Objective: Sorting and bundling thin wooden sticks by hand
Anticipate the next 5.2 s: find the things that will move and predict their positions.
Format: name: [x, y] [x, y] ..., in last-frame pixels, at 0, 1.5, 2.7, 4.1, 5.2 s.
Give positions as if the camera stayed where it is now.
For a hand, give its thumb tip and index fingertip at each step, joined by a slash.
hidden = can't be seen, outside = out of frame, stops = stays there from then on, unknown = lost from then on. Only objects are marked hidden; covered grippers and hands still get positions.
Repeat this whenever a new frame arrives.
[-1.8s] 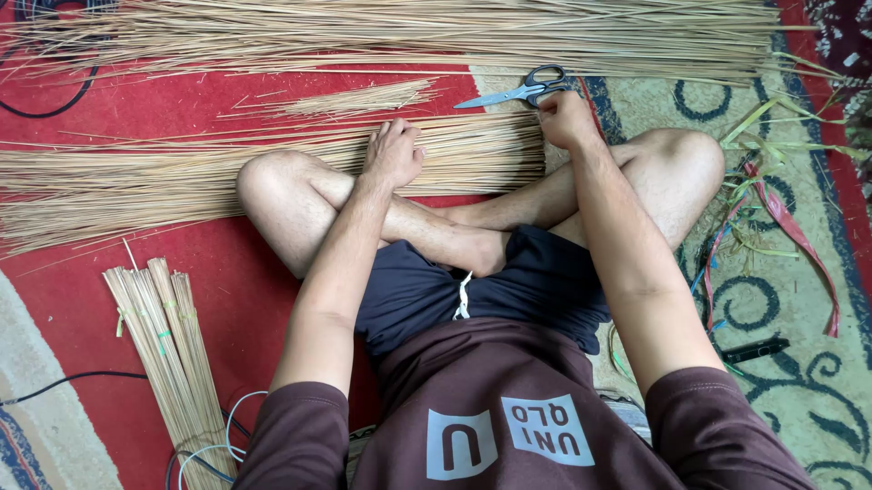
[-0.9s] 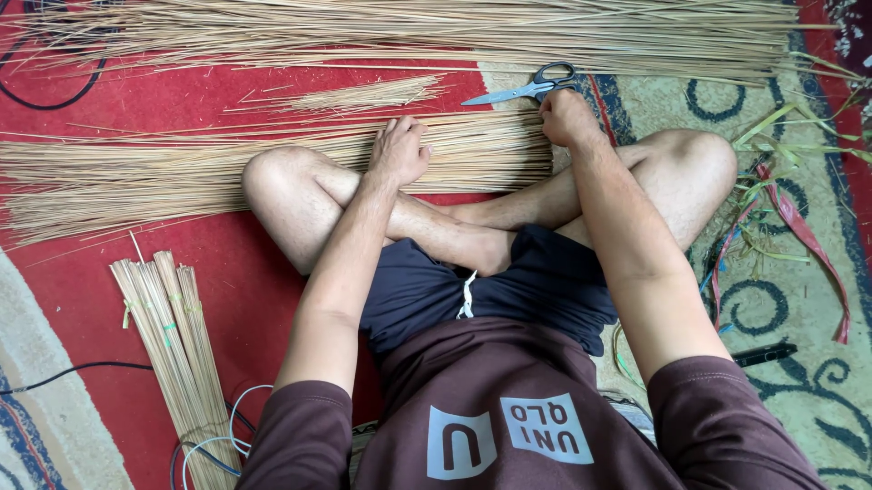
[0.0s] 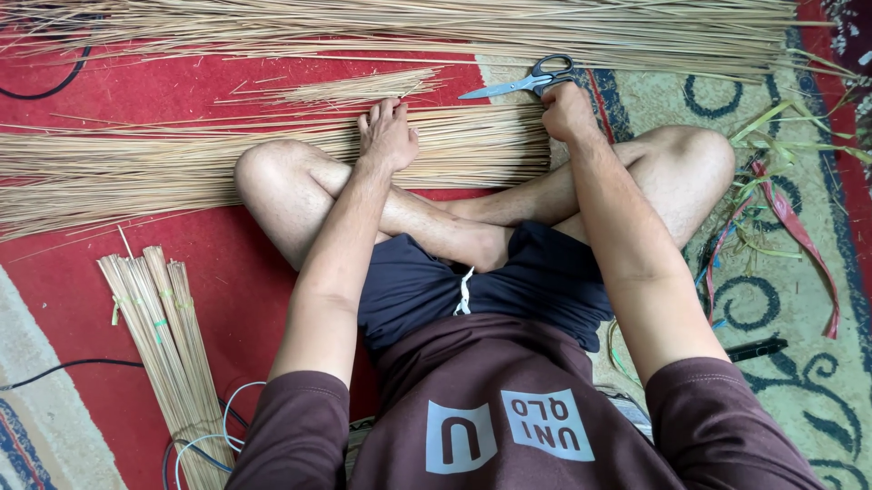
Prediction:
left hand: [415, 131]/[404, 107] [421, 129]/[403, 118] [428, 134]/[412, 116] [433, 127]/[427, 110] [409, 107]/[412, 98]
right hand: [558, 112]/[540, 101] [496, 120]/[513, 107] [560, 59]/[543, 101] [528, 81]/[517, 58] [531, 96]/[536, 95]

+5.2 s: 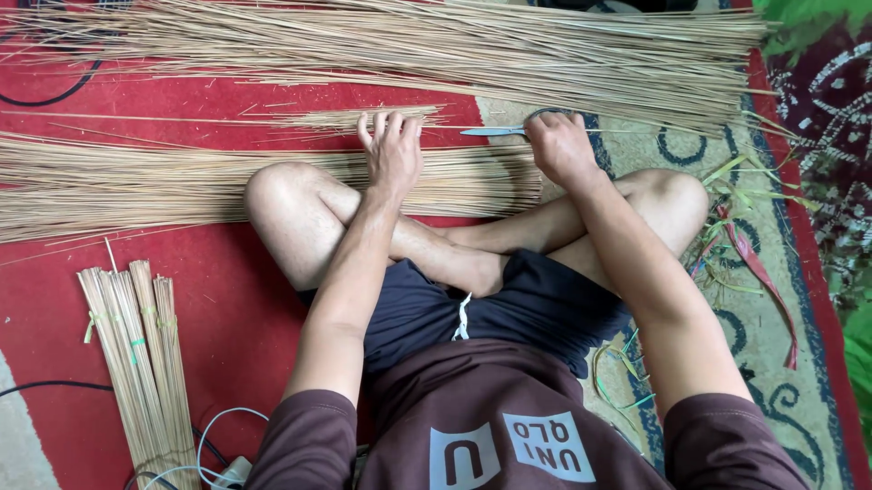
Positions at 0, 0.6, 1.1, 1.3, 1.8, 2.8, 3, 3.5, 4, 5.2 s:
long thin wooden sticks: [327, 124] [338, 124] [282, 113] [281, 120] [271, 146] [294, 139] [295, 143] [294, 142] [292, 146] [308, 142]
left hand: [414, 135]/[417, 126] [402, 128]/[404, 123] [419, 135]/[422, 129] [438, 143]/[438, 136] [429, 153]/[432, 150] [428, 146]/[437, 142] [424, 148]/[432, 145] [419, 159]/[422, 153] [422, 160]/[421, 154] [456, 119]/[446, 128]
right hand: [527, 132]/[531, 131] [525, 131]/[531, 127] [511, 141]/[512, 138] [507, 146]/[506, 142] [513, 149]/[513, 146] [543, 146]/[534, 149] [541, 150]/[531, 150] [522, 161]/[523, 161] [520, 160]/[524, 160] [568, 108]/[576, 101]

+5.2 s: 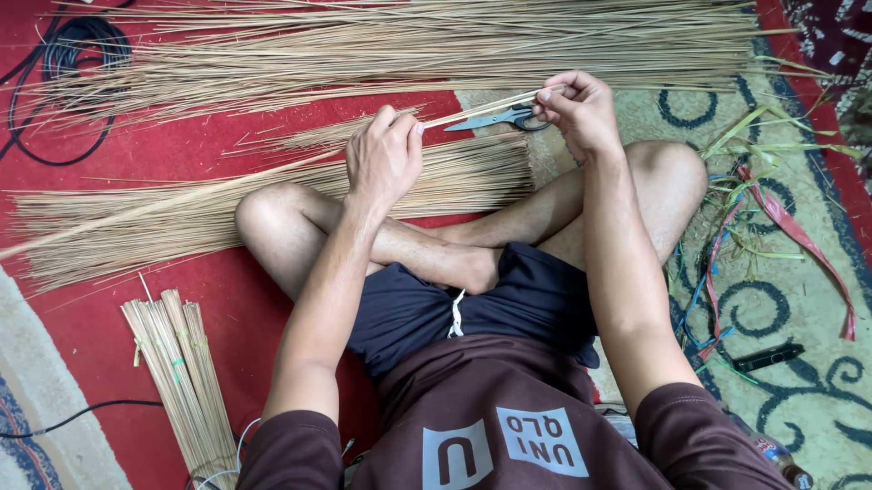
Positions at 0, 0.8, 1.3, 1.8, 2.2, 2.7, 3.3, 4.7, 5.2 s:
long thin wooden sticks: [279, 170] [291, 199] [282, 219] [348, 209] [373, 225] [371, 214] [463, 199] [584, 275] [569, 271]
left hand: [418, 125]/[411, 134] [404, 141]/[420, 148] [433, 164]/[442, 176] [452, 209]/[455, 207] [473, 225]/[471, 221] [469, 221]/[469, 218] [411, 201]/[413, 198] [397, 200]/[340, 182] [372, 161]/[372, 143]
right hand: [538, 94]/[545, 84] [534, 84]/[548, 59] [562, 114]/[607, 69] [540, 195]/[540, 189] [524, 221]/[526, 213] [490, 225]/[493, 220] [495, 203]/[501, 196] [477, 220]/[475, 227] [476, 221]/[474, 232]

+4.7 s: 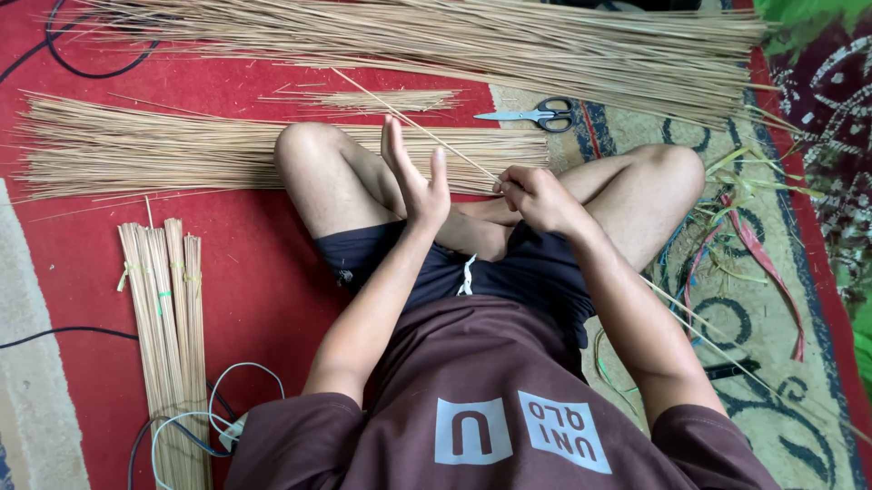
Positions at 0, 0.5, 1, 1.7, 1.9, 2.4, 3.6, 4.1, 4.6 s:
black-handled scissors: [534, 116] [534, 116] [529, 118] [480, 86] [459, 88] [448, 86] [455, 95] [456, 96] [464, 96]
long thin wooden sticks: [593, 245] [573, 249] [535, 238] [535, 231] [534, 230] [534, 232] [538, 258] [526, 263] [525, 270]
left hand: [437, 148]/[392, 118] [407, 123]/[409, 109] [416, 130]/[421, 117] [426, 125]/[434, 117] [429, 126]/[437, 119] [433, 127]/[440, 117] [434, 134]/[444, 123] [443, 136]/[454, 127] [443, 136]/[454, 128]
right hand: [503, 184]/[498, 192] [497, 190]/[492, 202] [552, 123]/[551, 111] [474, 115]/[512, 100] [455, 114]/[494, 98] [446, 115]/[482, 95] [462, 118]/[488, 99] [463, 123]/[493, 93] [466, 123]/[501, 97]

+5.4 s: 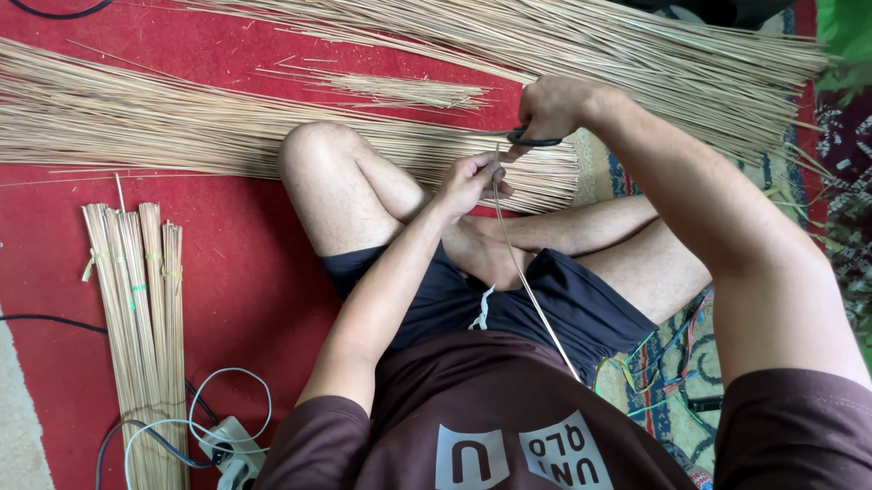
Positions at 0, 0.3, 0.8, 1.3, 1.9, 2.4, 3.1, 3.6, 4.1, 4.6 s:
black-handled scissors: [519, 133] [567, 88] [575, 123] stops
long thin wooden sticks: [544, 318] [553, 319] [555, 317] [554, 281] [573, 182] [590, 160] [506, 155] [424, 134] [397, 123] [350, 112]
left hand: [498, 165]/[513, 158] [480, 157]/[492, 151] [474, 150]/[484, 146] [415, 98]/[424, 89] [412, 89]/[429, 73] [488, 147]/[493, 127] [491, 162]/[494, 157] [496, 156]/[494, 150] [483, 144]/[487, 137] [462, 134]/[463, 133]
right hand: [504, 160]/[546, 140] [558, 125]/[601, 109] [593, 146]/[598, 129] [508, 202]/[493, 213] [501, 157]/[498, 168] [506, 148]/[503, 147] [538, 170]/[541, 171] [549, 162]/[555, 168] [568, 152]/[572, 153] [597, 145]/[589, 136]

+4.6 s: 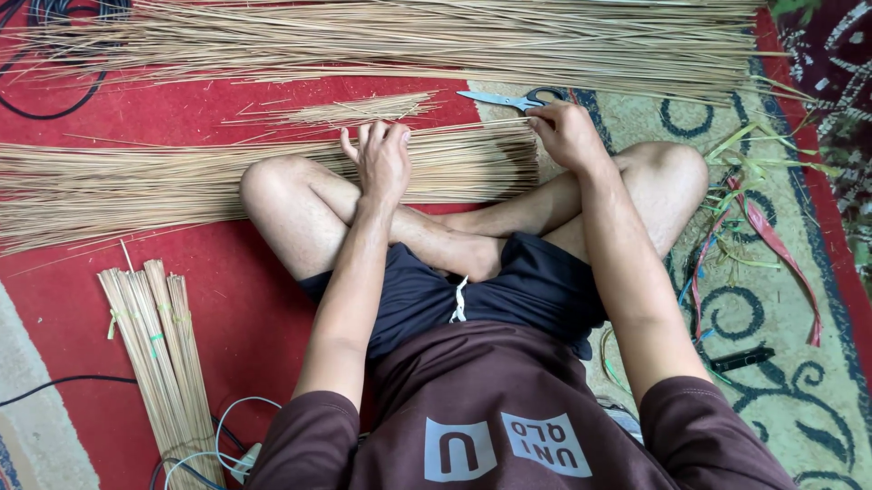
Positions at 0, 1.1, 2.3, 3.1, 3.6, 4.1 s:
left hand: [405, 137]/[406, 136] [409, 161]/[408, 161] [415, 160]/[414, 148] [432, 165]/[423, 141] [436, 166]/[424, 133] [449, 202]/[431, 127]
right hand: [534, 117]/[526, 111] [544, 144]/[538, 137] [544, 132]/[538, 133] [543, 111]/[541, 125] [530, 116]/[531, 130] [517, 115]/[530, 135]

